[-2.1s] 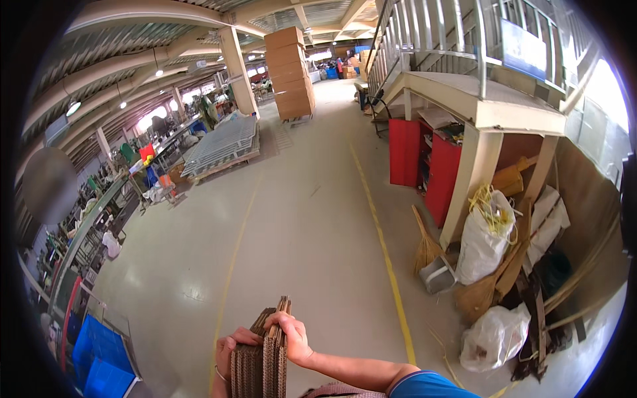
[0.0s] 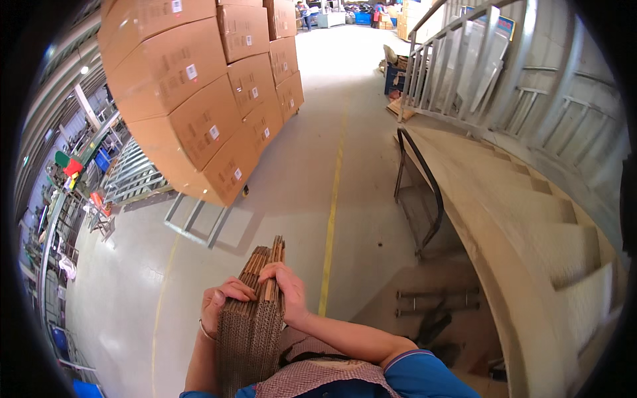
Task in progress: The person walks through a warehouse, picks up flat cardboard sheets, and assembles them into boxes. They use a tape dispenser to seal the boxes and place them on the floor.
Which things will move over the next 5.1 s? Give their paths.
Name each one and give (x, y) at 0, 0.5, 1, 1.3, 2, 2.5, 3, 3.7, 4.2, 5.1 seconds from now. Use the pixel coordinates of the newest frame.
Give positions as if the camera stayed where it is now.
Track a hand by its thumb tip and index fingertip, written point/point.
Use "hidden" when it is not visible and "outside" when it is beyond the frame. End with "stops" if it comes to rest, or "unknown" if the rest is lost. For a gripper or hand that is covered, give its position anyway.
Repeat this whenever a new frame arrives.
stack of flat cardboard sheets: (251, 323) (314, 102) (352, 53) (351, 49) (360, 28) (354, 20) (361, 17) (362, 14) (370, 15) (394, 21)
left hand: (216, 293)/(245, 303) (289, 107)/(302, 122) (337, 56)/(343, 65) (339, 51)/(344, 58) (345, 34)/(349, 39) (341, 27)/(343, 30) (347, 21)/(349, 25) (354, 16)/(355, 19) (365, 15)/(366, 18) (393, 18)/(393, 21)
right hand: (277, 274)/(264, 283) (318, 115)/(308, 123) (351, 66)/(344, 70) (351, 57)/(346, 61) (353, 40)/(349, 42) (347, 30)/(345, 32) (354, 25)/(352, 26) (357, 20)/(356, 21) (369, 20)/(367, 21) (397, 22)/(395, 23)

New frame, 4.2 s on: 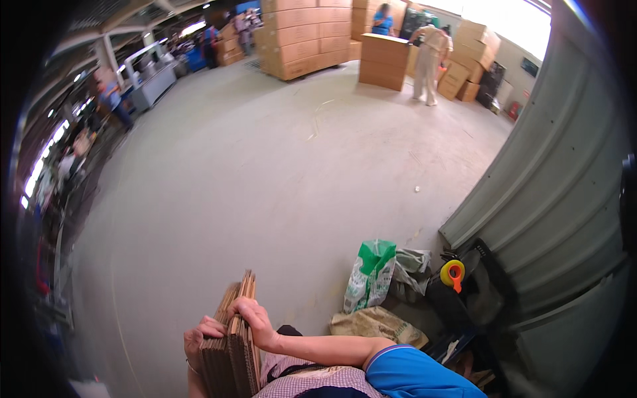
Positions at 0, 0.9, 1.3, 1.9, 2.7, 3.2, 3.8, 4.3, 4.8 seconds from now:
stack of flat cardboard sheets: (232, 346) (318, 132) (357, 121) (391, 152) (417, 164) (449, 176) (447, 192) (446, 195) (453, 170)
orange and blue tape dispenser: (453, 275) (453, 275) (453, 275) (453, 275) (453, 275) (453, 275) (451, 270) (459, 273) (448, 158)
left hand: (193, 333)/(219, 340) (324, 95)/(326, 113) (376, 88)/(374, 102) (425, 153)/(414, 156) (383, 213)/(378, 213) (435, 194)/(451, 205) (438, 193)/(449, 198) (441, 197)/(448, 198) (430, 160)/(427, 174)
right hand: (239, 310)/(233, 319) (347, 111)/(337, 117) (391, 106)/(382, 111) (416, 173)/(413, 172) (366, 214)/(378, 209) (384, 242)/(387, 242) (436, 284)/(428, 296) (444, 288)/(448, 295) (434, 188)/(441, 194)

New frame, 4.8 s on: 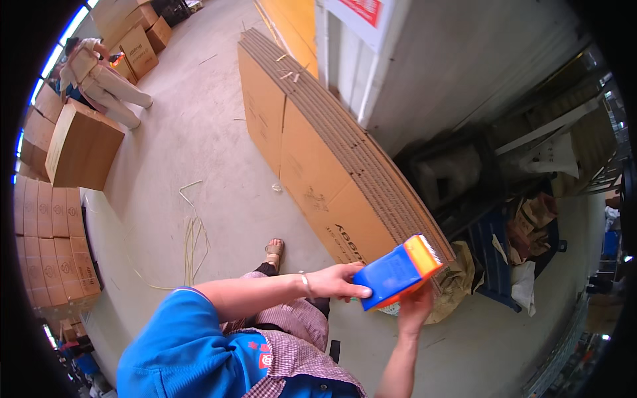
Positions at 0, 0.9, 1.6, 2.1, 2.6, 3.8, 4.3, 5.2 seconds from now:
large cardboard box: hidden (297, 167) (295, 191) (257, 202) (220, 192) (119, 266) (125, 265) (153, 261)
orange and blue tape dispenser: (398, 274) (306, 296) (382, 297) (352, 271) (349, 282) (231, 134) (191, 123) (200, 188)
left hand: (368, 291)/(373, 282) (323, 200)/(321, 191) (300, 165)/(276, 153) (273, 189)/(254, 173) (207, 160)/(188, 153) (122, 307)/(118, 299) (150, 301)/(148, 299) (184, 295)/(185, 292)
right hand: (407, 286)/(416, 273) (297, 314)/(317, 312) (362, 314)/(389, 315) (341, 294)/(357, 281) (339, 301)/(361, 288) (215, 161)/(220, 143) (182, 153)/(177, 136) (202, 201)/(197, 197)

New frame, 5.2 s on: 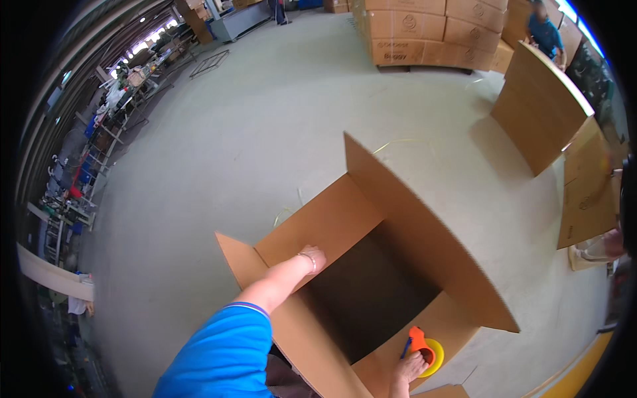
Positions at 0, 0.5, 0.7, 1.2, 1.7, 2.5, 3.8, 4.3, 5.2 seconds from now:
orange and blue tape dispenser: (422, 352) (421, 344) (417, 343) (403, 376) (405, 383) (387, 360) (264, 294) (263, 286) (280, 293)
left hand: (311, 263)/(315, 259) (290, 340)/(297, 322) (281, 356)/(292, 334) (424, 123)/(405, 73) (159, 157)/(147, 157) (343, 359)/(343, 340) (269, 305)/(264, 278) (266, 298)/(262, 271) (279, 305)/(280, 275)
right hand: (405, 354)/(413, 354) (402, 352)/(411, 350) (398, 352)/(413, 351) (393, 383)/(416, 367) (394, 389)/(419, 369) (382, 369)/(380, 363) unknown

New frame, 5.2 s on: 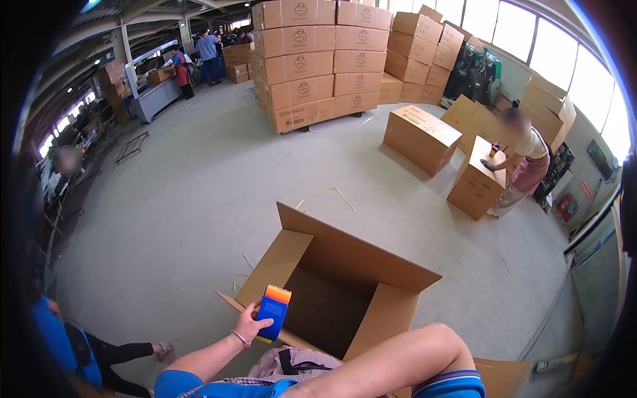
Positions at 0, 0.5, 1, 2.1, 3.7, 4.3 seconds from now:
large cardboard box: (328, 294) (328, 294) (328, 294) (337, 286) (307, 300) (315, 290)
orange and blue tape dispenser: (272, 313) (281, 314) (303, 318) (367, 315) (362, 282) (364, 279)
left hand: (275, 321)/(267, 302) (281, 324)/(277, 305) (298, 327)/(293, 308) (276, 300)/(276, 278) (265, 340)/(269, 323) (317, 290)/(315, 272)
right hand: outside outside outside (357, 322)/(362, 314) (358, 295)/(362, 282) (360, 292)/(364, 280)

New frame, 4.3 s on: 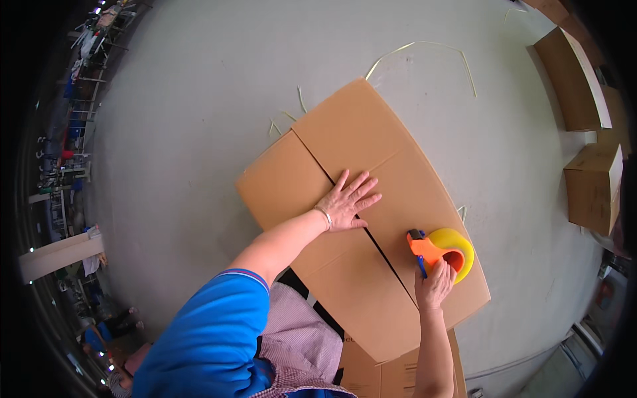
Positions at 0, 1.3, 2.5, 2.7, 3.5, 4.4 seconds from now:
large cardboard box: (363, 224) (350, 225) stops
orange and blue tape dispenser: (440, 254) (364, 230) (369, 204) (366, 220) (379, 183) (344, 173)
left hand: (367, 225)/(379, 194) (329, 154)/(330, 157) (339, 153)/(332, 163) (319, 187)/(307, 175) (295, 302)/(287, 296) (326, 201)/(325, 191)
right hand: (422, 266)/(439, 258) (356, 242)/(374, 234) (363, 197)/(377, 200) (360, 208)/(378, 208) (368, 168)/(382, 170) (342, 156)/(363, 157)

